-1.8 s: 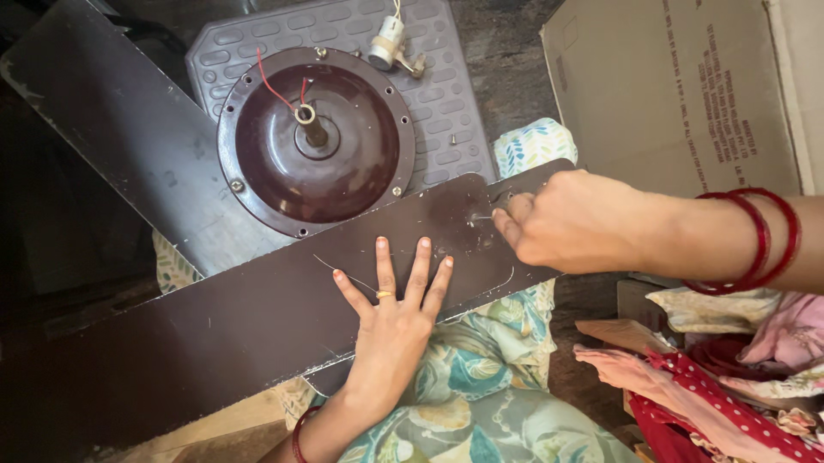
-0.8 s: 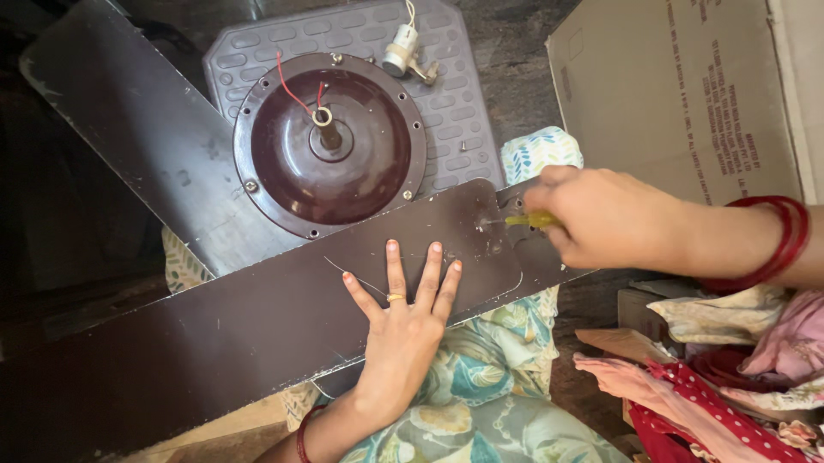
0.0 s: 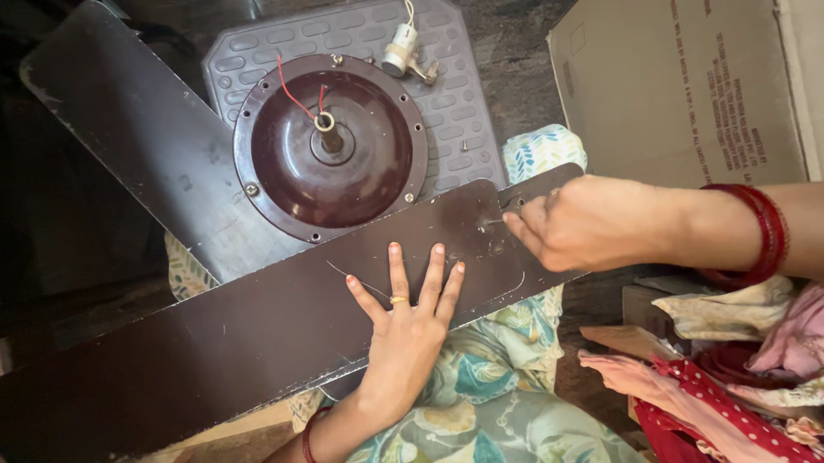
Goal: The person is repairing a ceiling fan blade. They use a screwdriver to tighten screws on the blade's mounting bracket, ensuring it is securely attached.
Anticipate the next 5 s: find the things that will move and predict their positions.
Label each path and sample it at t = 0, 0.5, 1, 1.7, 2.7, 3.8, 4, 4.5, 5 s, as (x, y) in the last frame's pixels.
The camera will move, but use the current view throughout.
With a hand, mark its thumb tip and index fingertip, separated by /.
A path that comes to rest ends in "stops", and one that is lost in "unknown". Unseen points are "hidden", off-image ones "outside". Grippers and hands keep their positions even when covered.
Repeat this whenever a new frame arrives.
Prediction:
right hand: (555, 235)/(507, 210) (537, 214)/(508, 214) (571, 238)/(533, 214) (556, 240)/(507, 213) (534, 227)/(545, 234) (552, 238)/(508, 213) (549, 242)/(508, 211) (548, 243)/(524, 215) (527, 217)/(541, 232)

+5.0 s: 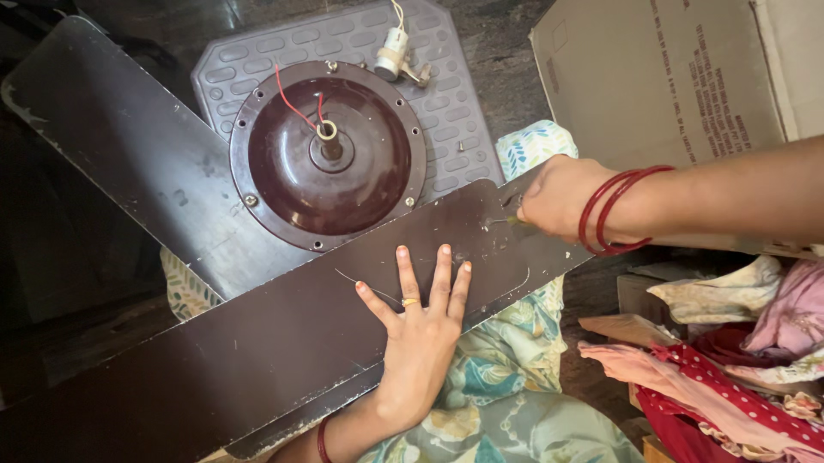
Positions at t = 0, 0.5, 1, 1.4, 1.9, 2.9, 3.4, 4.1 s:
right hand: (528, 213)/(542, 228) (557, 228)/(541, 214) (558, 236)/(521, 207) (543, 252)/(549, 247) (510, 217)/(516, 238) (553, 240)/(524, 208) (551, 244)/(537, 229) (536, 216)/(557, 236)

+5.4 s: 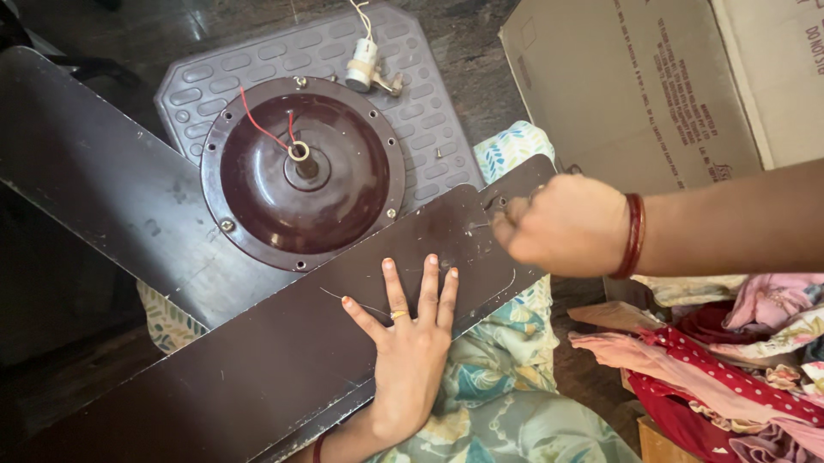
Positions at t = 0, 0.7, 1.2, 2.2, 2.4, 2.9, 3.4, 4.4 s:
yellow-handled screwdriver: (492, 224) (505, 223) (506, 219) (489, 226) (498, 224) (506, 226) (493, 263) (486, 260)
right hand: (535, 242)/(507, 215) (531, 242)/(518, 213) (542, 225)/(521, 214) (533, 254)/(535, 234) (512, 228)/(522, 230) (516, 218)/(539, 238) (523, 283)/(495, 261) (535, 274)/(483, 258)

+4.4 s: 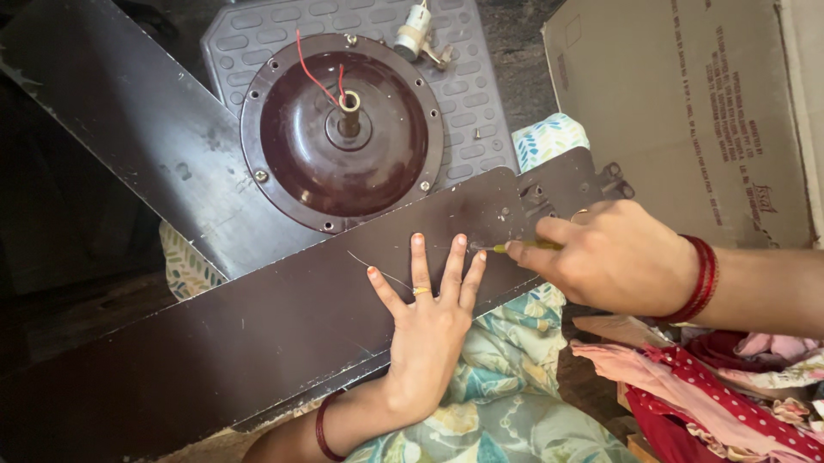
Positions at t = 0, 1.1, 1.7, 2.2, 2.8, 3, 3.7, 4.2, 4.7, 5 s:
yellow-handled screwdriver: (509, 248) (508, 247) (496, 249) (487, 251) (497, 247) (512, 244) (513, 235) (509, 239) (504, 240) (497, 243)
right hand: (558, 270)/(506, 247) (558, 271)/(506, 246) (546, 279)/(503, 242) (530, 288)/(527, 277) (519, 259)/(512, 256) (524, 255)/(525, 239) (571, 246)/(511, 231) (563, 250)/(506, 232) (561, 255)/(504, 235) (555, 262)/(501, 239)

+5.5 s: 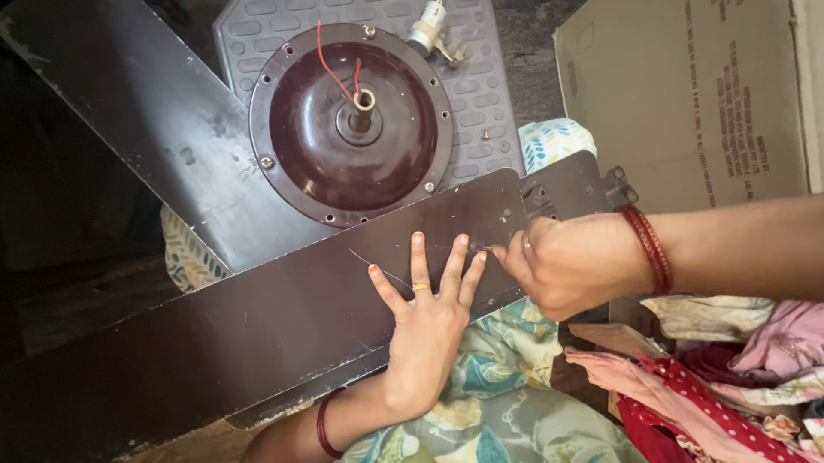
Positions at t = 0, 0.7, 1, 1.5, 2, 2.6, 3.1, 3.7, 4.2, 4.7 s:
yellow-handled screwdriver: (493, 248) (492, 247) (503, 243) (557, 233) (555, 239) (552, 238) (544, 240) (557, 237) (544, 235) (544, 237)
right hand: (547, 270)/(501, 243) (533, 267)/(499, 239) (552, 266)/(501, 236) (598, 258)/(563, 233) (596, 262)/(560, 238) (593, 265)/(553, 233) (601, 270)/(547, 234) (569, 252)/(562, 228) (600, 257)/(550, 228) (589, 266)/(556, 235)

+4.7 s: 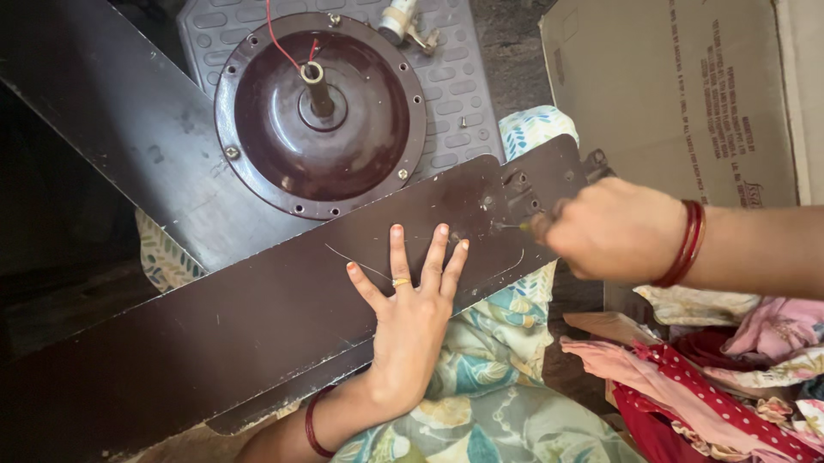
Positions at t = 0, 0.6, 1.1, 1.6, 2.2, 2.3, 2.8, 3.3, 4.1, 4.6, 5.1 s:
right hand: (571, 255)/(539, 225) (552, 243)/(535, 225) (563, 248)/(544, 224) (578, 248)/(536, 218) (578, 286)/(546, 232) (580, 289)/(555, 239) (538, 247)/(557, 256) (543, 240)/(549, 225) (595, 256)/(542, 222) (588, 264)/(543, 224) (577, 253)/(531, 222)

